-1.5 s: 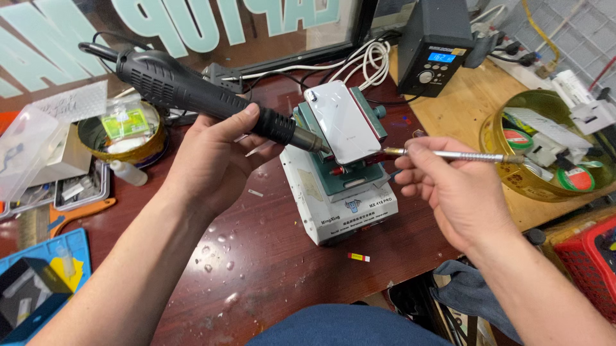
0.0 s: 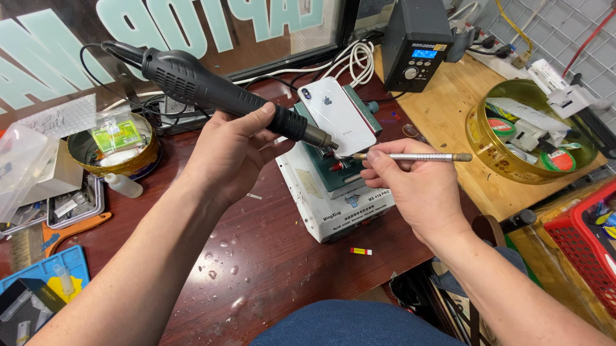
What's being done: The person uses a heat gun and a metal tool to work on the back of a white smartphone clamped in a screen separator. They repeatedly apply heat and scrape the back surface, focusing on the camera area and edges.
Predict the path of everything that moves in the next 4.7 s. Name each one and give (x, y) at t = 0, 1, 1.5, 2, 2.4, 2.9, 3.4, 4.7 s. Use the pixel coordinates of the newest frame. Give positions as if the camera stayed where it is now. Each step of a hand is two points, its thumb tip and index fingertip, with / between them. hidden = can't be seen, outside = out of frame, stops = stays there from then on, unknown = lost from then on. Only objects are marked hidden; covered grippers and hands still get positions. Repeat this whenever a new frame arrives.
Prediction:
black heat gun: (227, 98) (284, 116) (283, 121) (285, 120) (285, 124) (277, 112) (164, 53) (220, 52)
silver metal scraper knife: (408, 157) (387, 115) (393, 108) (389, 110) (385, 110) (385, 109) (382, 104) (396, 34)
left hand: (272, 108)/(266, 109) (317, 120)/(306, 122) (318, 122)/(304, 130) (319, 122)/(304, 131) (318, 123)/(304, 132) (312, 119)/(294, 121) (181, 40)/(186, 52) (244, 39)/(252, 53)
right hand: (374, 155)/(370, 155) (371, 97)/(377, 118) (370, 99)/(373, 114) (367, 98)/(377, 113) (364, 96)/(373, 112) (365, 93)/(376, 110) (368, 92)/(368, 112) (368, 43)/(366, 42)

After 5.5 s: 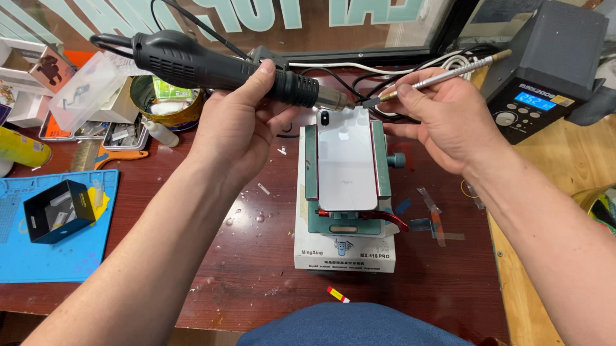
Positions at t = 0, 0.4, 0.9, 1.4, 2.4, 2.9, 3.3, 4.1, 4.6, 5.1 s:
black heat gun: (236, 76) (241, 76) (231, 71) (236, 65) (244, 61) (244, 60) (244, 61) (240, 61) (247, 49) (244, 52)
silver metal scraper knife: (437, 79) (433, 83) (435, 85) (443, 89) (431, 85) (432, 86) (432, 90) (443, 87) (440, 87) (442, 103)
left hand: (265, 67)/(274, 78) (268, 65)/(275, 82) (262, 58)/(273, 69) (268, 59)/(275, 67) (278, 57)/(279, 66) (279, 56)/(278, 66) (279, 59)/(279, 68) (274, 56)/(276, 66) (291, 57)/(282, 58) (286, 60)/(277, 63)
right hand: (404, 89)/(401, 86) (403, 87)/(393, 91) (407, 88)/(400, 90) (425, 84)/(418, 91) (413, 83)/(406, 89) (414, 83)/(407, 90) (411, 84)/(405, 93) (418, 88)/(411, 93) (406, 92)/(408, 96) (423, 98)/(421, 107)

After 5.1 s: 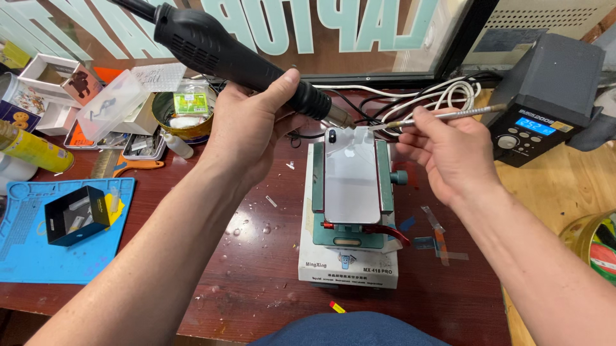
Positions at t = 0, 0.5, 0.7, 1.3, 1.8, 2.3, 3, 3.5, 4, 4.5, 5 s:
black heat gun: (252, 69) (171, 84) (144, 103) (232, 77) (259, 78) (259, 76) (263, 77) (248, 83) (206, 103) (214, 111) (219, 109)
silver metal scraper knife: (440, 117) (523, 125) (527, 131) (444, 125) (438, 126) (434, 129) (427, 134) (428, 127) (439, 118) (428, 132) (440, 123)
left hand: (291, 77)/(283, 79) (189, 68)/(196, 75) (141, 82)/(157, 94) (256, 66)/(265, 77) (283, 68)/(288, 82) (286, 68)/(289, 82) (290, 70)/(293, 83) (267, 75)/(272, 85) (221, 89)/(234, 98) (228, 96)/(238, 107) (233, 93)/(243, 105)
right hand: (421, 113)/(419, 121) (537, 102)/(513, 116) (540, 118)/(525, 124) (443, 119)/(435, 121) (437, 119)/(429, 119) (437, 123)/(426, 123) (436, 129)/(426, 130) (440, 121)/(429, 122) (438, 109)/(427, 115) (435, 125)/(427, 127) (444, 119)/(433, 117)

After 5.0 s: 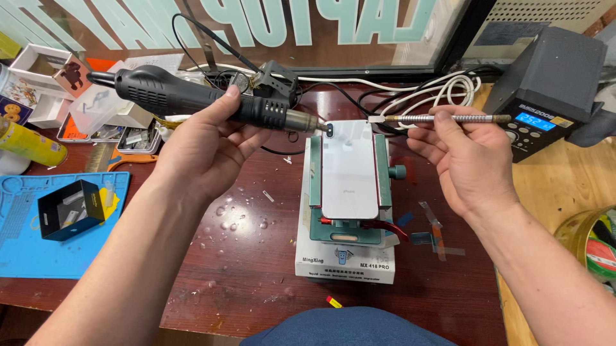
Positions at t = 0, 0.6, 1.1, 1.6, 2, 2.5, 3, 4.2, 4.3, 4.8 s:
black heat gun: (217, 104) (236, 79) (252, 74) (240, 73) (252, 72) (259, 69) (262, 70) (200, 133) (203, 127) (221, 98)
silver metal scraper knife: (440, 118) (436, 102) (417, 118) (440, 113) (437, 113) (431, 114) (433, 119) (452, 189) (471, 187) (499, 115)
left hand: (231, 87)/(241, 100) (264, 73)/(270, 82) (281, 70)/(282, 80) (266, 65)/(271, 76) (281, 66)/(282, 77) (289, 64)/(288, 75) (294, 67)/(294, 77) (218, 126)/(227, 134) (219, 122)/(228, 129) (237, 87)/(244, 101)
right hand: (444, 114)/(433, 112) (433, 102)/(423, 98) (424, 107)/(413, 115) (439, 107)/(430, 108) (434, 107)/(424, 108) (436, 107)/(427, 109) (435, 111)/(424, 115) (458, 187)/(449, 146) (482, 176)/(456, 151) (505, 96)/(483, 106)

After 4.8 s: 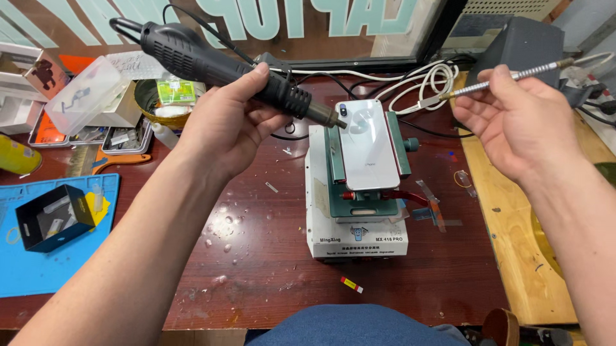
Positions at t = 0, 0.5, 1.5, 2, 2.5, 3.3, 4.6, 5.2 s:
black heat gun: (241, 78) (268, 60) (283, 54) (254, 73) (240, 88) (260, 83) (292, 59) (292, 58)
silver metal scraper knife: (496, 83) (424, 43) (394, 55) (419, 52) (408, 73) (480, 123) (441, 91) (440, 91)
left hand: (258, 66)/(262, 81) (291, 48)/(293, 64) (308, 40)/(303, 58) (268, 62)/(277, 73) (254, 75)/(263, 85) (275, 66)/(283, 78) (324, 52)/(312, 64) (323, 52)/(310, 64)
right hand: (501, 64)/(481, 76) (423, 32)/(409, 45) (392, 43)/(386, 60) (409, 64)/(398, 67) (386, 92)/(377, 76) (482, 96)/(464, 110) (455, 75)/(446, 85) (455, 74)/(446, 87)

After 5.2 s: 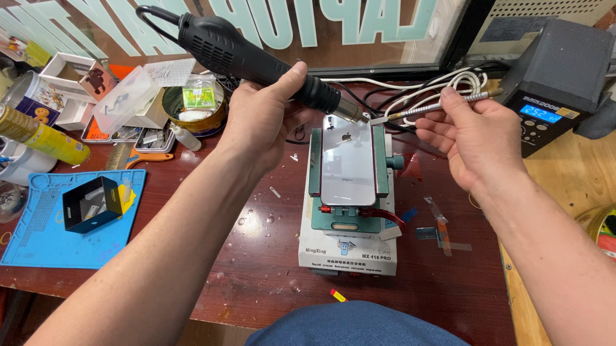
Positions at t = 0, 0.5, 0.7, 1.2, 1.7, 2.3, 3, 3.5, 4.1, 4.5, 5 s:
black heat gun: (269, 73) (273, 68) (276, 61) (276, 60) (230, 68) (234, 86) (257, 82) (234, 61) (246, 79) (254, 75) (253, 74)
silver metal scraper knife: (433, 107) (435, 106) (435, 105) (431, 106) (459, 127) (444, 203) (399, 311) (511, 164) (429, 103) stops
left hand: (298, 68)/(291, 79) (305, 65)/(297, 71) (311, 62)/(302, 68) (310, 63)/(303, 69) (253, 64)/(256, 67) (256, 79)/(256, 85) (274, 77)/(273, 82) (258, 59)/(266, 65) (273, 69)/(278, 82) (280, 65)/(280, 80) (279, 66)/(281, 81)
right hand: (448, 90)/(440, 102) (445, 91)/(438, 101) (443, 90)/(438, 99) (438, 93)/(429, 100) (439, 112)/(431, 110) (420, 169)/(415, 167) (411, 279)/(396, 273) (557, 128)/(510, 151) (423, 98)/(417, 96) (430, 100)/(425, 98) (430, 99)/(424, 99)

